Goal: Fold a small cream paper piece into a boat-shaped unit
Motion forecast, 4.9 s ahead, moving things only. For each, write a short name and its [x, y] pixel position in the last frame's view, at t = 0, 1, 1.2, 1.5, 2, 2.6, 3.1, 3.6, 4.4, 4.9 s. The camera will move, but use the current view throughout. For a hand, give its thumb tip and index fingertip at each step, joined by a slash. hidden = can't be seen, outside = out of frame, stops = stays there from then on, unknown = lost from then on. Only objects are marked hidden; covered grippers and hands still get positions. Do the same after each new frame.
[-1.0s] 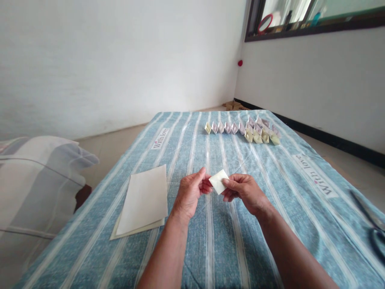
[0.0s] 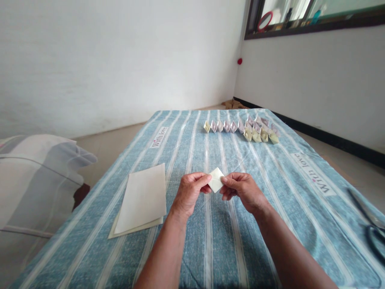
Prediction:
small folded cream paper: [216, 180] [214, 180] [214, 180] [213, 182] [220, 185] [222, 193] [222, 198] [223, 195] [219, 175] [216, 171]
left hand: [213, 176]/[213, 183] [216, 177]/[212, 184] [216, 177]/[212, 184] [217, 180]/[211, 187] [219, 182]/[215, 192] [220, 187]/[216, 195] [220, 190]/[217, 198] [219, 188]/[217, 195] [207, 171]/[207, 174] [202, 167]/[200, 168]
right hand: [220, 177]/[223, 188] [219, 178]/[222, 189] [219, 177]/[221, 188] [219, 178]/[220, 187] [223, 176]/[225, 183] [219, 182]/[220, 188] [219, 187]/[221, 192] [221, 184]/[225, 190] [231, 168]/[231, 173] [233, 165]/[233, 168]

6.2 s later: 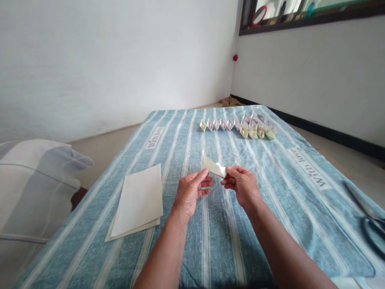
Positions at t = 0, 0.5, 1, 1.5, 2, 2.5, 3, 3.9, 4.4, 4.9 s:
small folded cream paper: [215, 168] [214, 178] [213, 179] [212, 185] [214, 184] [213, 184] [212, 184] [210, 176] [215, 176] [212, 175]
left hand: [208, 170]/[211, 175] [208, 169]/[210, 178] [202, 169]/[206, 176] [204, 176]/[203, 178] [206, 177]/[206, 180] [205, 178]/[207, 180] [204, 177]/[205, 181] [195, 165]/[194, 173] [216, 177]/[216, 178] [212, 175]/[211, 169]
right hand: [226, 167]/[227, 171] [223, 175]/[225, 178] [222, 172]/[222, 175] [224, 182]/[222, 182] [226, 184]/[220, 175] [224, 183]/[218, 180] [223, 184]/[220, 182] [224, 177]/[228, 172] [224, 180]/[226, 174] [223, 177]/[226, 171]

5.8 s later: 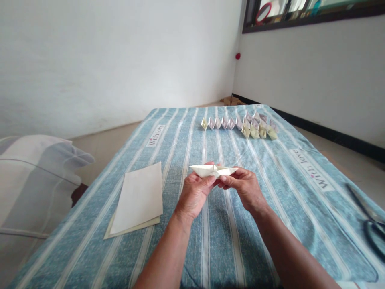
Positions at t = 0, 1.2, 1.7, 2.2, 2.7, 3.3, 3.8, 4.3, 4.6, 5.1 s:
small folded cream paper: [214, 171] [215, 174] [215, 174] [214, 175] [214, 174] [213, 178] [213, 179] [213, 180] [213, 176] [214, 177]
left hand: [216, 177]/[214, 166] [217, 177]/[216, 170] [219, 180]/[219, 174] [218, 178]/[218, 175] [217, 177]/[217, 175] [213, 178]/[209, 174] [212, 180]/[207, 175] [212, 179]/[208, 176] [210, 174]/[199, 159] [211, 182]/[214, 177]
right hand: [220, 177]/[221, 178] [221, 177]/[224, 180] [222, 177]/[223, 179] [221, 176]/[224, 181] [220, 175]/[223, 182] [220, 178]/[220, 183] [221, 180]/[218, 184] [222, 181]/[219, 184] [224, 178]/[226, 182] [227, 167]/[228, 181]

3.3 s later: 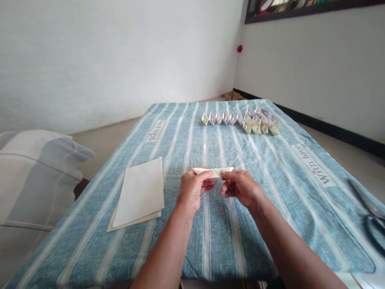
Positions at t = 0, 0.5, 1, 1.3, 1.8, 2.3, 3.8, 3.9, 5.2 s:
left hand: [214, 172]/[209, 169] [213, 175]/[208, 170] [212, 173]/[208, 171] [210, 169]/[199, 154] [211, 177]/[214, 171] [214, 178]/[217, 173] [218, 182]/[221, 184] [218, 183]/[220, 184] [216, 179]/[221, 184]
right hand: [221, 173]/[220, 178] [222, 175]/[219, 178] [222, 176]/[220, 179] [225, 173]/[226, 177] [227, 162]/[228, 176] [220, 178]/[217, 176] [219, 183]/[220, 187] [218, 184]/[220, 186] [220, 180]/[220, 185]

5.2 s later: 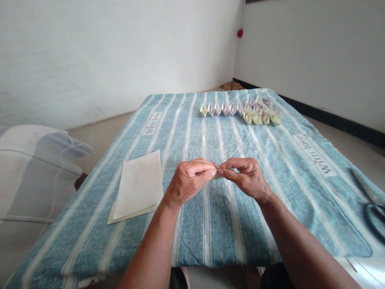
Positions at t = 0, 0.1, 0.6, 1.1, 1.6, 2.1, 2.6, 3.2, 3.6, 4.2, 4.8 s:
small folded cream paper: [217, 170] [216, 170] [215, 170] [215, 171] [214, 171] [215, 170] [215, 168] [215, 167] [211, 160] [205, 159] [208, 160]
left hand: [214, 171]/[220, 176] [215, 170]/[221, 176] [210, 171]/[214, 173] [209, 174]/[213, 172] [207, 173]/[211, 170] [205, 170]/[208, 166] [205, 165]/[211, 165] [205, 164]/[211, 165] [206, 157]/[206, 160] [207, 158]/[208, 156] [212, 161]/[211, 156]
right hand: [218, 172]/[219, 177] [218, 170]/[219, 176] [220, 171]/[221, 172] [224, 171]/[225, 175] [224, 173]/[224, 175] [224, 172]/[223, 174] [221, 168]/[220, 173] [219, 168]/[220, 173] [219, 164]/[217, 167] [209, 174]/[209, 170] [211, 169]/[211, 170]

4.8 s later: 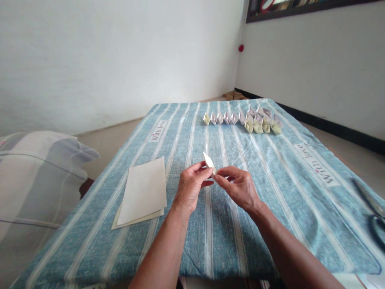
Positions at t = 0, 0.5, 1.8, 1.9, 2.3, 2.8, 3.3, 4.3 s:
small folded cream paper: [212, 168] [211, 168] [215, 175] [215, 175] [214, 175] [215, 175] [215, 176] [216, 179]
left hand: [215, 168]/[214, 163] [216, 169]/[215, 164] [216, 175]/[218, 169] [216, 174]/[217, 169] [215, 173]/[212, 174] [216, 175]/[212, 179] [216, 176]/[211, 182] [218, 178]/[213, 184]
right hand: [214, 176]/[214, 177] [215, 177]/[214, 179] [217, 178]/[216, 184] [218, 177]/[216, 184] [220, 178]/[218, 185] [222, 180]/[218, 184] [222, 180]/[218, 184] [225, 181]/[221, 186]

